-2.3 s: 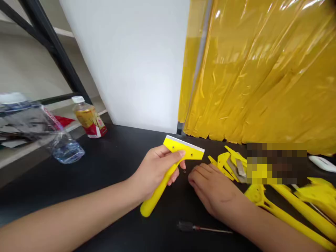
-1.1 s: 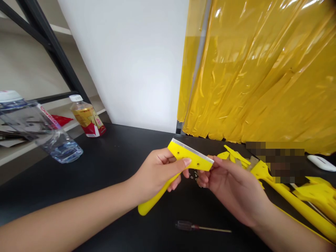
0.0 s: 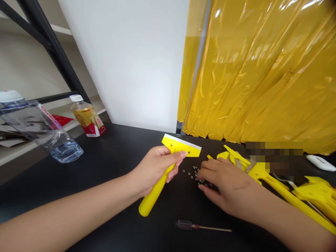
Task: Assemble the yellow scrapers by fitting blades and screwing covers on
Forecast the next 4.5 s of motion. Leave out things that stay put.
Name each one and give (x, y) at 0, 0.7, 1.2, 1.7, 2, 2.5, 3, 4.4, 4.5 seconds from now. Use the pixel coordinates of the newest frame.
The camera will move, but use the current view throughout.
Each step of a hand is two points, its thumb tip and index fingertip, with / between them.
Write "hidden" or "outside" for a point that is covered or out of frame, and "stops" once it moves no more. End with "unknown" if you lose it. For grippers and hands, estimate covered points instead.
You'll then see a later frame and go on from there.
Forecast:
yellow scraper with blade and cover: (167, 170) (167, 169) (166, 169) (167, 169) (167, 169) (164, 176) (165, 181) stops
small dark-handled screwdriver: (198, 226) (212, 175) (210, 164) (210, 165) (210, 165) (221, 161) (216, 162) stops
left hand: (188, 151)/(179, 166) (188, 151)/(178, 166) (187, 152)/(177, 165) (187, 151)/(177, 164) (187, 151)/(176, 164) (185, 155)/(177, 164) (188, 162)/(179, 172) stops
right hand: (204, 185)/(203, 186) (209, 182)/(208, 181) (208, 166)/(207, 164) (208, 167)/(207, 165) (208, 167)/(208, 165) (222, 165)/(223, 157) (218, 168)/(219, 159) (219, 171)/(219, 166) (219, 172)/(219, 166)

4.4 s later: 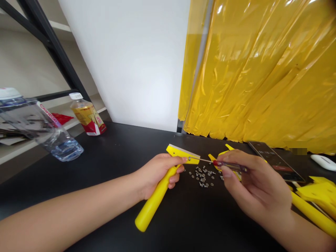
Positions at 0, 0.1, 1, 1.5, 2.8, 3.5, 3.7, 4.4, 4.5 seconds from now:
yellow scraper with blade and cover: (166, 181) (166, 181) (166, 180) (164, 182) (162, 168) (159, 162) stops
small dark-handled screwdriver: (220, 164) (220, 164) (216, 171) (217, 176) (208, 164) (202, 164) stops
left hand: (189, 159)/(181, 166) (189, 159)/(181, 167) (189, 159)/(179, 170) (189, 162)/(179, 172) (184, 154)/(173, 165) (181, 149)/(168, 163) (179, 149)/(167, 163) (177, 152)/(168, 160) (177, 152)/(167, 160)
right hand: (222, 171)/(222, 166) (221, 172)/(222, 166) (218, 178)/(214, 173) (221, 183)/(219, 185) (210, 168)/(215, 168) (203, 169)/(207, 169) stops

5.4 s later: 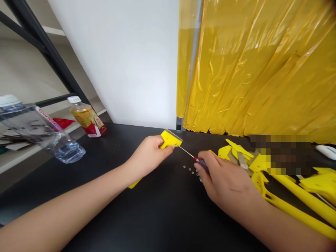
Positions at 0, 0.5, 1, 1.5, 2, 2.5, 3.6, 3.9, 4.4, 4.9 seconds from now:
yellow scraper with blade and cover: (158, 157) (160, 157) (162, 157) (160, 145) (167, 151) (166, 158) (177, 181) (177, 182) (177, 170) (168, 158)
small dark-handled screwdriver: (198, 160) (201, 160) (198, 161) (201, 171) (197, 177) (207, 160) (208, 160) (208, 160) (211, 152) (205, 167)
left hand: (174, 147)/(163, 157) (177, 149)/(171, 156) (180, 150)/(178, 153) (171, 137)/(172, 139) (177, 141)/(177, 149) (180, 145)/(179, 148) (196, 170)/(187, 174) (196, 174)/(187, 177) (190, 158)/(190, 161) (181, 142)/(180, 145)
right hand: (199, 165)/(203, 167) (200, 161)/(201, 161) (198, 162)/(198, 175) (201, 173)/(199, 175) (199, 175)/(200, 182) (205, 162)/(202, 165) (201, 162)/(203, 178) (202, 161)/(206, 177) (206, 152)/(196, 156) (204, 165)/(196, 162)

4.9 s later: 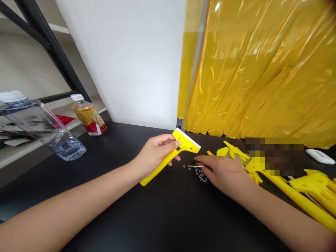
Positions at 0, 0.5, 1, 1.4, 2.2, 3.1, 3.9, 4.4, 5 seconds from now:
yellow scraper with blade and cover: (170, 157) (165, 150) (165, 148) (165, 148) (165, 148) (170, 163) (171, 160) (168, 152) (169, 153)
small dark-handled screwdriver: (204, 167) (201, 153) (214, 147) (213, 149) (214, 150) (218, 167) (208, 162) (201, 159) (200, 160)
left hand: (182, 143)/(181, 145) (177, 137)/(177, 138) (175, 135)/(175, 136) (175, 135)/(176, 136) (176, 136)/(175, 137) (184, 148)/(185, 154) (183, 151)/(186, 156) (178, 144)/(182, 145) (179, 145)/(182, 145)
right hand: (203, 165)/(195, 162) (206, 158)/(196, 150) (213, 141)/(214, 146) (213, 142)/(213, 148) (213, 144)/(212, 149) (215, 172)/(211, 167) (206, 166)/(207, 163) (201, 164)/(203, 165) (201, 163)/(202, 165)

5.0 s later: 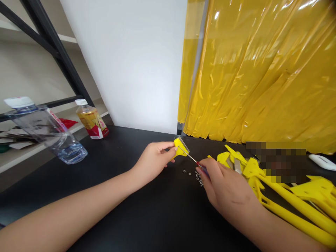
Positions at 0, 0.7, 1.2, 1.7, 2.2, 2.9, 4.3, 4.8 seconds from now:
yellow scraper with blade and cover: (169, 157) (169, 156) (168, 156) (168, 154) (170, 156) (151, 145) (119, 143) (119, 143)
small dark-handled screwdriver: (200, 165) (202, 162) (201, 163) (200, 159) (203, 162) (194, 178) (288, 184) (296, 207)
yellow scraper body without cover: (247, 202) (247, 202) (247, 202) (247, 202) (247, 202) (247, 202) (247, 202) (272, 202)
left hand: (179, 149)/(183, 149) (179, 148)/(182, 148) (178, 148)/(182, 151) (178, 149)/(183, 149) (179, 153)/(184, 157) (162, 136)/(165, 135) unknown
right hand: (201, 168)/(202, 170) (202, 167)/(202, 163) (201, 167)/(202, 167) (201, 165)/(199, 157) (200, 167)/(202, 170) (194, 182)/(195, 190) (274, 188)/(281, 186) (260, 195)/(272, 199)

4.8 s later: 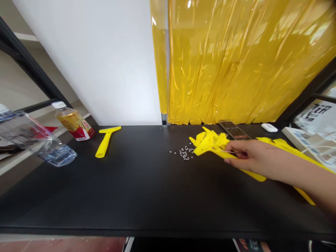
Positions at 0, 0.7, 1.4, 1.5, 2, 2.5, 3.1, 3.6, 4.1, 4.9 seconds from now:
small dark-handled screwdriver: (237, 154) (189, 153) (217, 139) (217, 137) (218, 139) (215, 131) (204, 141) (201, 142) (199, 144) (197, 149)
yellow scraper body without cover: (227, 156) (178, 149) (171, 167) (171, 166) (170, 168) (170, 168) (170, 169) (169, 170) (167, 172) (162, 171)
flat metal blade: hidden hidden (207, 142) (207, 142) (209, 143) (205, 132) (178, 143) (185, 144) (184, 145) (183, 147)
right hand: (218, 153)/(226, 154) (180, 158)/(184, 157) (210, 142)/(218, 145) (213, 143)/(218, 146) (217, 141)/(220, 143) (206, 136)/(209, 142) (187, 146)/(190, 149) (187, 146)/(193, 152) (186, 148)/(193, 154) (187, 150)/(194, 157)

